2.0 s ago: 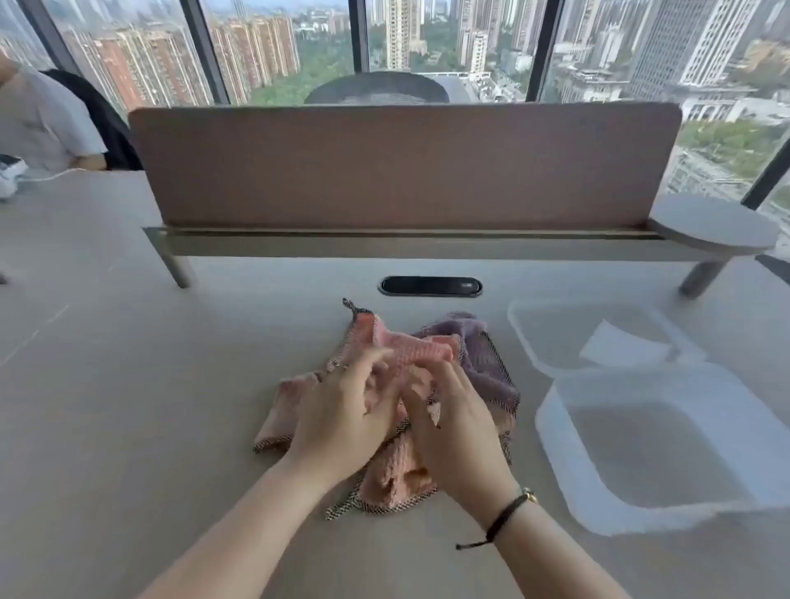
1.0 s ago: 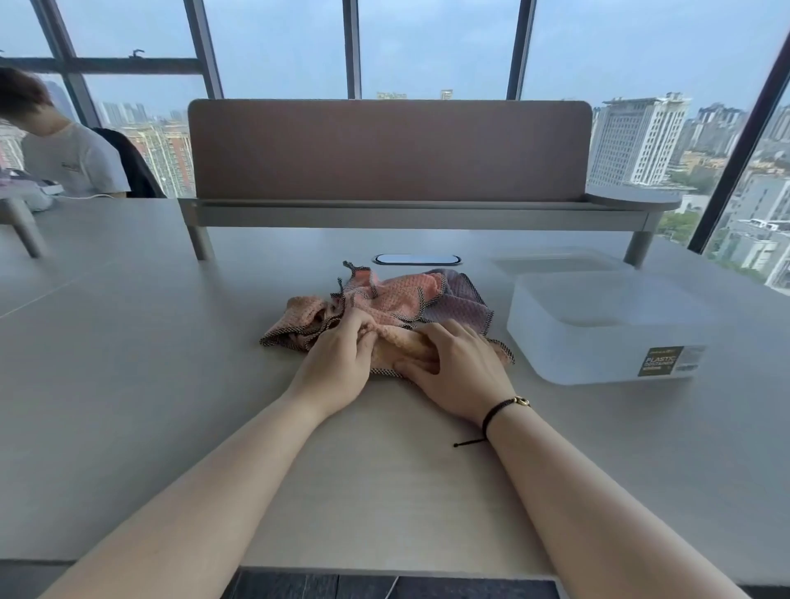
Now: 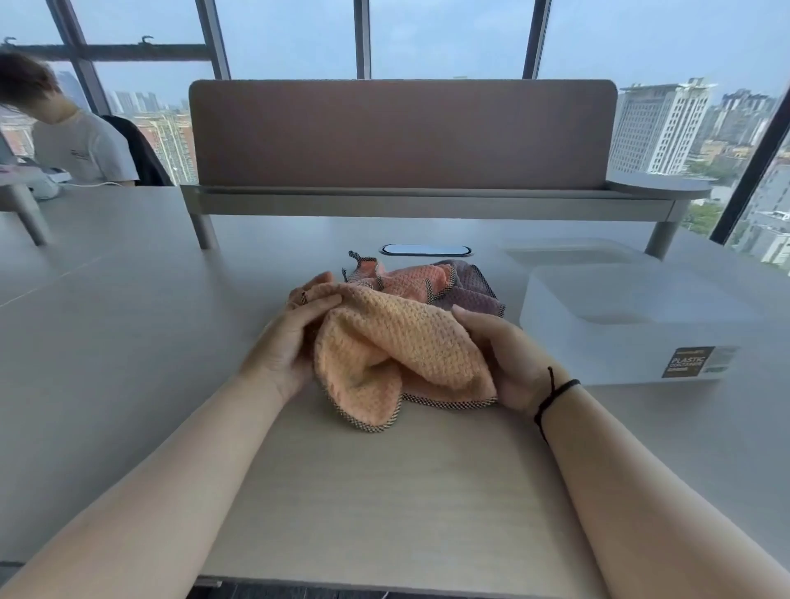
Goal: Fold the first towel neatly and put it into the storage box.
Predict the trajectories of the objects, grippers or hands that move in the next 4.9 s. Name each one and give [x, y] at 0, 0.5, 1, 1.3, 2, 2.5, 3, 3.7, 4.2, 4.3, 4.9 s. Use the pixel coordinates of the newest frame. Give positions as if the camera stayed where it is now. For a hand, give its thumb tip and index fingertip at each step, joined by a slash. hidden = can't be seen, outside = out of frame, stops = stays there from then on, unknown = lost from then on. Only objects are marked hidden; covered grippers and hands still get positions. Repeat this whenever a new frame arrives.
orange towel with checkered trim: [397, 352] [385, 354] [392, 363] [407, 383] [396, 412] [387, 413] [385, 459] [388, 463] [389, 445] stops
left hand: [347, 299]/[337, 273] [345, 311]/[331, 282] [345, 323]/[328, 301] [297, 257]/[287, 218] [333, 339]/[326, 328] [298, 329]/[287, 314] [281, 480]/[285, 462] [309, 401]/[319, 395] [382, 442]/[380, 376] [386, 445]/[384, 377] [431, 435]/[432, 391]
right hand: [445, 315]/[419, 332] [440, 368]/[429, 319] [452, 350]/[486, 337] [573, 262]/[563, 261] [453, 327]/[454, 327] [473, 350]/[470, 343] [517, 495]/[508, 486] [470, 416]/[470, 415] [390, 447]/[416, 383] [402, 452]/[427, 384] [517, 461]/[467, 460]

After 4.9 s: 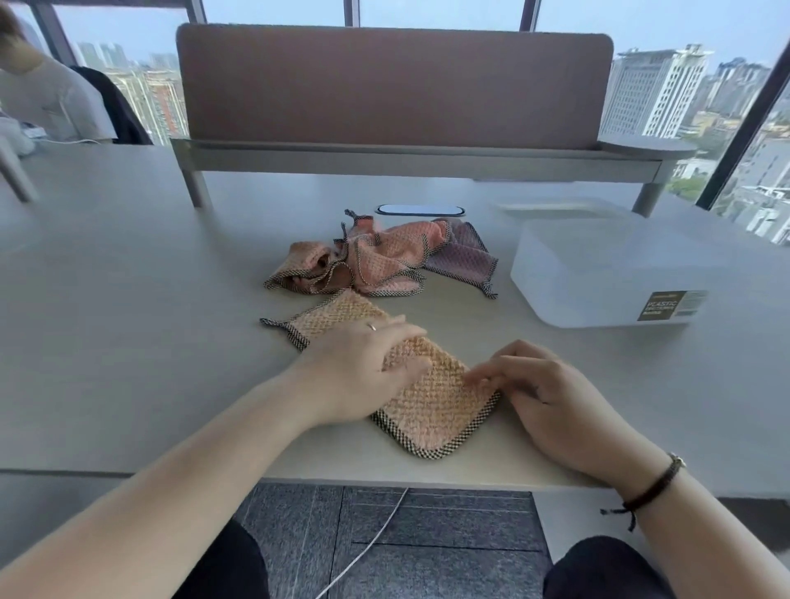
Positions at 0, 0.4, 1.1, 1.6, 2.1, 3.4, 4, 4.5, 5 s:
orange towel with checkered trim: [397, 371] [393, 391] [415, 371] [395, 344] [403, 345] [414, 345] [413, 336] [410, 323] [411, 315]
left hand: [432, 362]/[430, 328] [422, 422]/[442, 360] [371, 291]/[403, 320] [370, 300]/[366, 312] [389, 301]/[376, 294] [405, 352]/[407, 304] [401, 369]/[400, 352] [404, 350]/[400, 325] [398, 292]/[362, 312]
right hand: [507, 386]/[463, 384] [470, 426]/[434, 400] [442, 319]/[468, 361] [388, 305]/[414, 317] [414, 314]/[429, 288] [410, 373]/[403, 319] [416, 380]/[432, 341] [436, 328]/[447, 336] [431, 302]/[454, 320]

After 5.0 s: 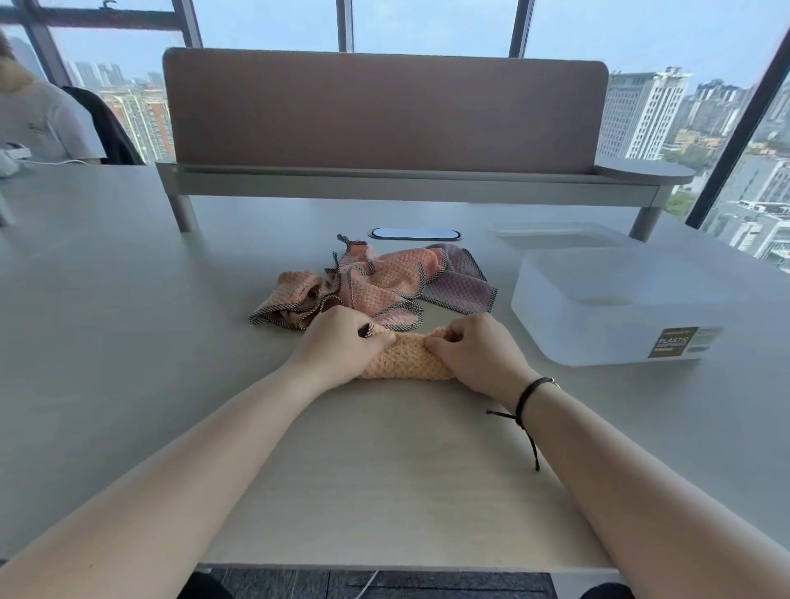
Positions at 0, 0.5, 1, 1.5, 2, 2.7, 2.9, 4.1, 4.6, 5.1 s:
orange towel with checkered trim: [407, 354] [419, 359] [412, 362] [404, 362] [399, 358] [399, 343] [402, 355] [572, 251] [559, 300] [555, 306]
left hand: [393, 330]/[354, 352] [403, 348]/[415, 331] [414, 371]/[428, 333] [401, 380]/[408, 328] [410, 373]/[408, 327] [363, 344]/[389, 322] [365, 348]/[398, 332] [555, 186]/[546, 201] [551, 271]/[545, 259] [563, 254]/[528, 264]
right hand: [428, 339]/[453, 360] [426, 338]/[439, 327] [391, 350]/[393, 314] [386, 376]/[410, 324] [383, 383]/[405, 326] [423, 373]/[428, 355] [406, 391]/[420, 368] [579, 261]/[562, 238] [577, 322]/[541, 297] [572, 318]/[551, 298]

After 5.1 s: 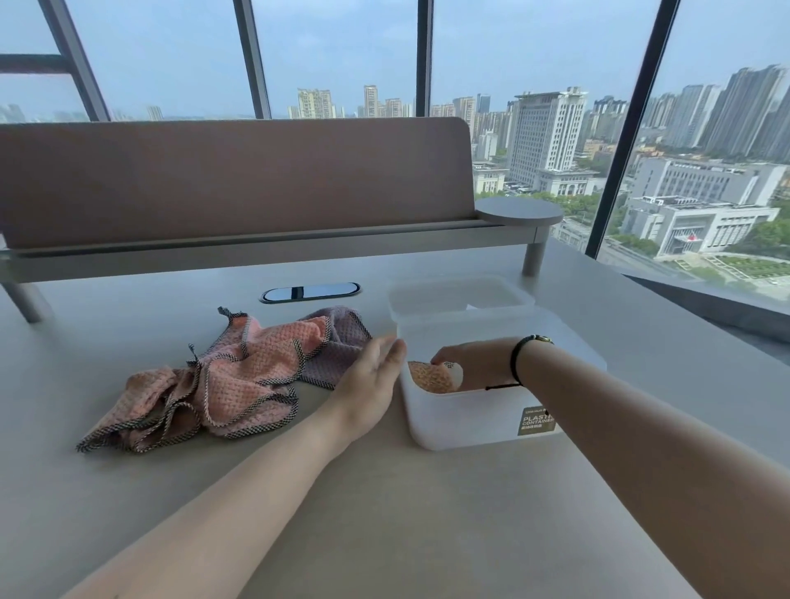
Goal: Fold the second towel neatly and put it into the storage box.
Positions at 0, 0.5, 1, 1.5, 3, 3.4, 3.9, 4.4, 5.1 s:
pink towel with checkered trim: [244, 388] [261, 356] [248, 391] [247, 411] [247, 514] [253, 475] [226, 503] [220, 514] [223, 517]
left hand: [412, 339]/[401, 334] [293, 387]/[297, 391] [209, 431]/[230, 412] [210, 417]/[221, 410] [135, 445]/[130, 425] [137, 414]/[133, 409] [88, 534]/[78, 527] outside/[59, 592] [183, 500]/[224, 443]
right hand: [449, 387]/[434, 362] [295, 343]/[298, 336] [250, 440]/[266, 430] [217, 448]/[237, 423] [321, 388]/[327, 403] [319, 366]/[311, 373] [320, 490]/[312, 485] [336, 533]/[311, 540] [198, 484]/[210, 446]

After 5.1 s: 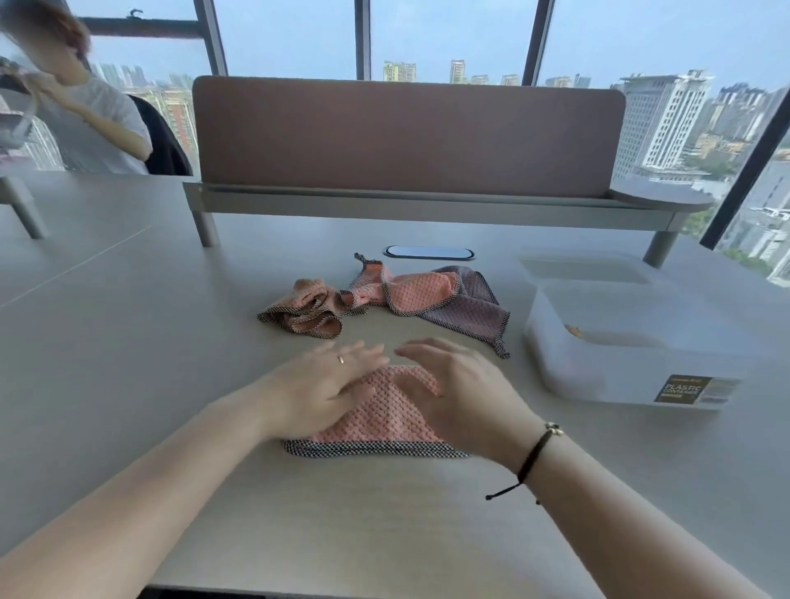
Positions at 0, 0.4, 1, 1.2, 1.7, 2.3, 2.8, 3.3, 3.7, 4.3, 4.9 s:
pink towel with checkered trim: [383, 414] [381, 407] [378, 410] [380, 413] [413, 387] [408, 398] [412, 414] [410, 382] [410, 383] [391, 383] [401, 386]
left hand: [379, 385]/[391, 355] [374, 402]/[377, 351] [366, 390]/[340, 372] [344, 406]/[335, 377] [356, 422]/[379, 399] [373, 387]/[364, 392] [396, 409]/[395, 414] [394, 343]/[385, 351] [385, 340]/[379, 347] [385, 339]/[374, 332] [395, 380]/[402, 336]
right hand: [397, 373]/[394, 350] [370, 407]/[393, 355] [391, 408]/[402, 354] [404, 409]/[415, 373] [438, 380]/[432, 371] [412, 393]/[415, 394] [422, 418]/[440, 425] [417, 343]/[425, 346] [414, 346]/[429, 337] [379, 372]/[385, 337] [385, 399]/[397, 335]

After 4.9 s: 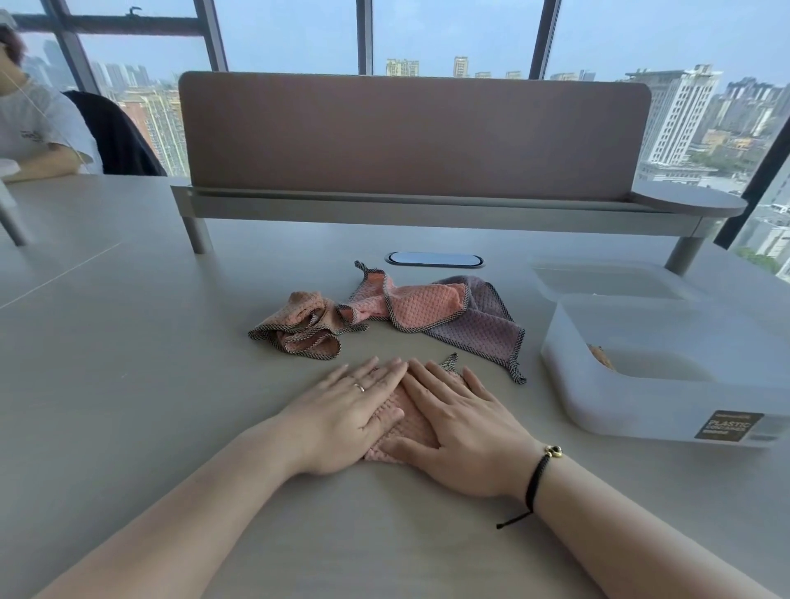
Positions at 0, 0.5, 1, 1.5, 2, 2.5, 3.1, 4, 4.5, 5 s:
pink towel with checkered trim: [405, 420] [417, 415] [424, 403] [424, 389] [423, 389] [421, 389] [429, 390] [438, 401] [445, 395] [545, 339]
left hand: [398, 416]/[406, 359] [406, 463]/[414, 407] [392, 413]/[396, 416] [399, 380]/[397, 386] [408, 365]/[393, 366] [411, 369]/[401, 356] [435, 400]/[428, 351] [452, 427]/[432, 363] [442, 389]/[419, 411] [575, 385]/[550, 348]
right hand: [387, 438]/[400, 359] [411, 460]/[423, 367] [421, 465]/[421, 373] [450, 384]/[459, 395] [444, 385]/[459, 361] [449, 385]/[429, 371] [437, 391]/[426, 357] [434, 421]/[430, 365] [441, 421]/[458, 395] [567, 313]/[552, 318]

